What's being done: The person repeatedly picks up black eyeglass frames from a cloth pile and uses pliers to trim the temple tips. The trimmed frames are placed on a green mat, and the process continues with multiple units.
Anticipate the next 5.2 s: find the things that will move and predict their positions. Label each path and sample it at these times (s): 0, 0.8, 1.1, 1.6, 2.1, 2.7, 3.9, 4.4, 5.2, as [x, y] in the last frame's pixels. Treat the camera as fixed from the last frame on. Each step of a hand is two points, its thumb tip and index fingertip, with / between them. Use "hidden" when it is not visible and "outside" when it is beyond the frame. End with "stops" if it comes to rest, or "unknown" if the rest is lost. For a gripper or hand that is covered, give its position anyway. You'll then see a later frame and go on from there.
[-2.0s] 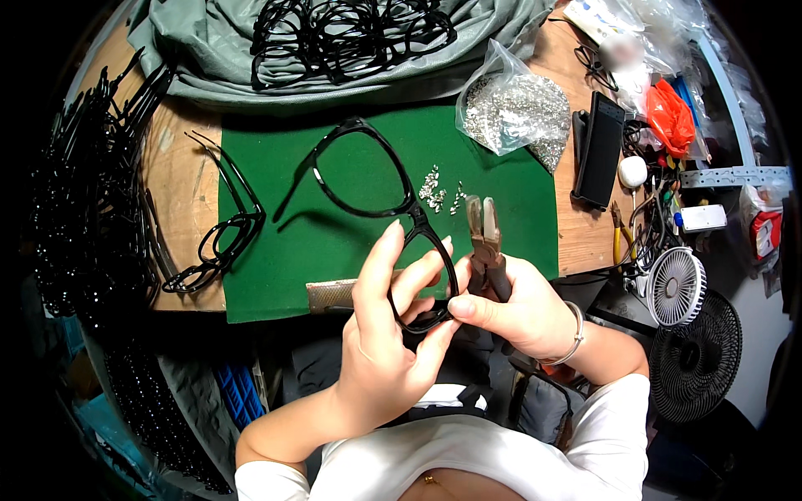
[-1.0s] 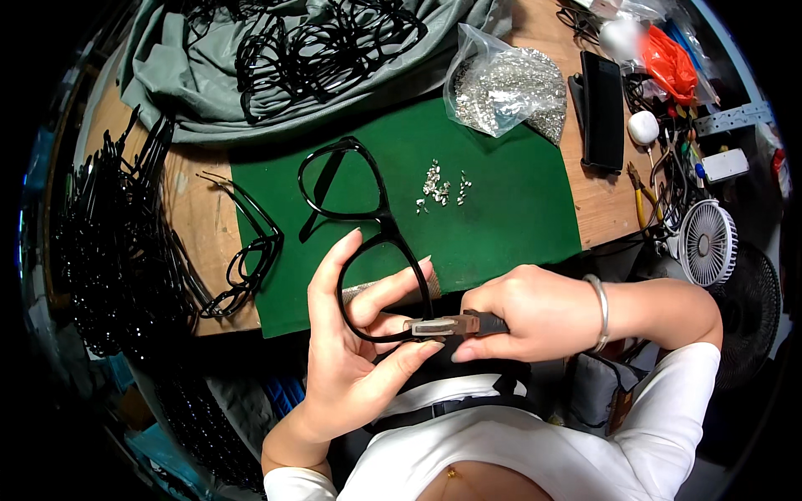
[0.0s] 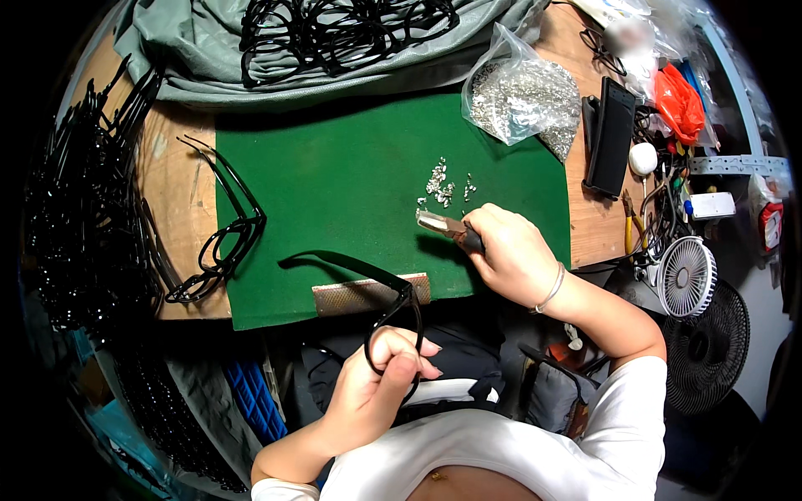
metal pliers with dark handles: [454, 229] [481, 267] [470, 242] [494, 263] [469, 239] [488, 247] [497, 270] [453, 350] [468, 263]
black eyeglass frame: [403, 323] [432, 310] [436, 314] [436, 306] [438, 315] [441, 320] [425, 356] [412, 376] [363, 311]
left hand: [417, 365]/[412, 343] [449, 343]/[420, 291] [447, 359]/[426, 299] [446, 347]/[421, 291] [447, 373]/[428, 299] [453, 376]/[429, 304] [425, 402]/[414, 325] [405, 411]/[417, 355] [372, 355]/[359, 293]
right hand: [474, 247]/[473, 231] [441, 298]/[446, 286] [438, 295]/[441, 292] [444, 291]/[444, 284] [440, 290]/[440, 289] [445, 298]/[446, 289] [461, 326]/[455, 304] [453, 383]/[469, 355] [462, 292]/[463, 267]

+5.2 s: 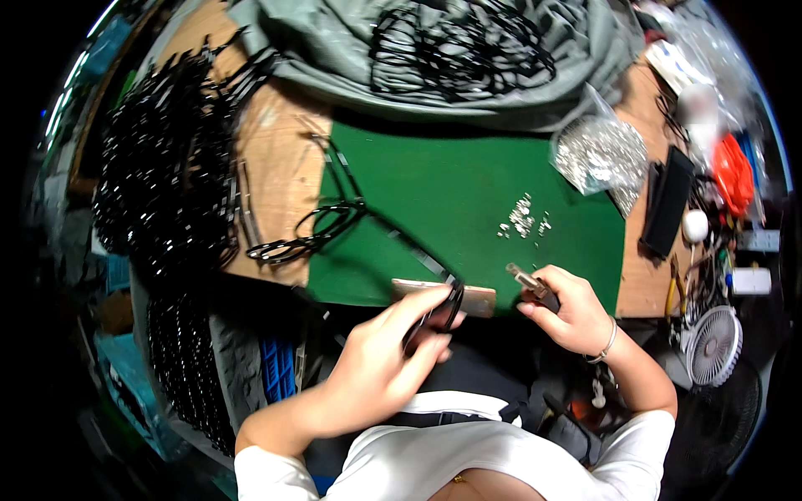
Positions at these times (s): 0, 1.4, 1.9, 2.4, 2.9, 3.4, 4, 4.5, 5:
metal pliers with dark handles: [534, 287] [529, 274] [534, 236] [534, 233] [564, 309] [561, 287] [551, 299] [512, 364] [505, 359]
black eyeglass frame: [445, 303] hidden [340, 233] stops
black eyeglass frame: hidden [515, 228] [481, 303] [470, 282] [475, 238] [493, 235] [484, 243] [484, 250] [484, 250]
left hand: [441, 343]/[445, 287] [426, 196]/[431, 211] [481, 408]/[436, 289] [491, 389]/[446, 275] [521, 336]/[462, 251] [524, 341]/[463, 242] [509, 360]/[448, 246] [492, 371]/[449, 246] [495, 367]/[445, 249]
right hand: [523, 312]/[529, 290] [538, 289]/[546, 256] [544, 260]/[549, 246] [539, 258]/[545, 249] [522, 326]/[533, 307] [525, 329]/[521, 320] [529, 346]/[517, 336] [514, 396]/[513, 370] [500, 383]/[522, 363]

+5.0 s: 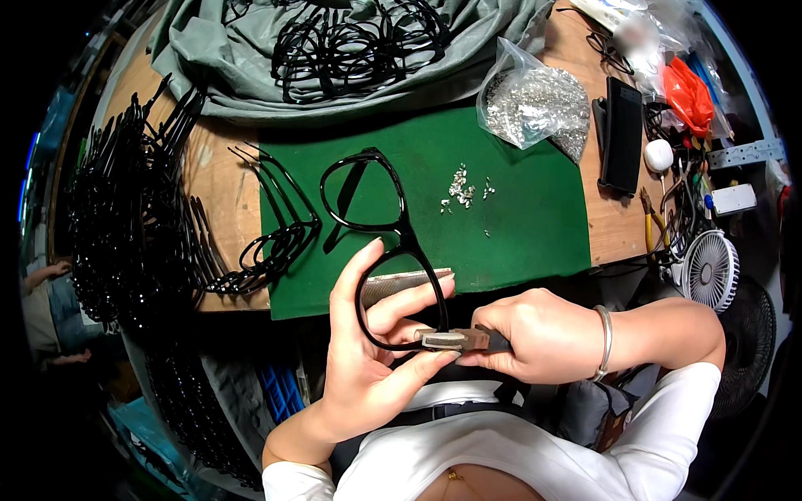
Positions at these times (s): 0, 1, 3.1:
metal pliers with dark handles: [469, 339] [473, 239] [451, 301]
black eyeglass frame: [406, 234] [428, 338] [397, 368]
left hand: [449, 351]/[367, 243] [436, 385]/[413, 322] [400, 391]/[398, 332]
right hand: [466, 366]/[490, 340] [489, 255]/[488, 239] [451, 340]/[467, 316]

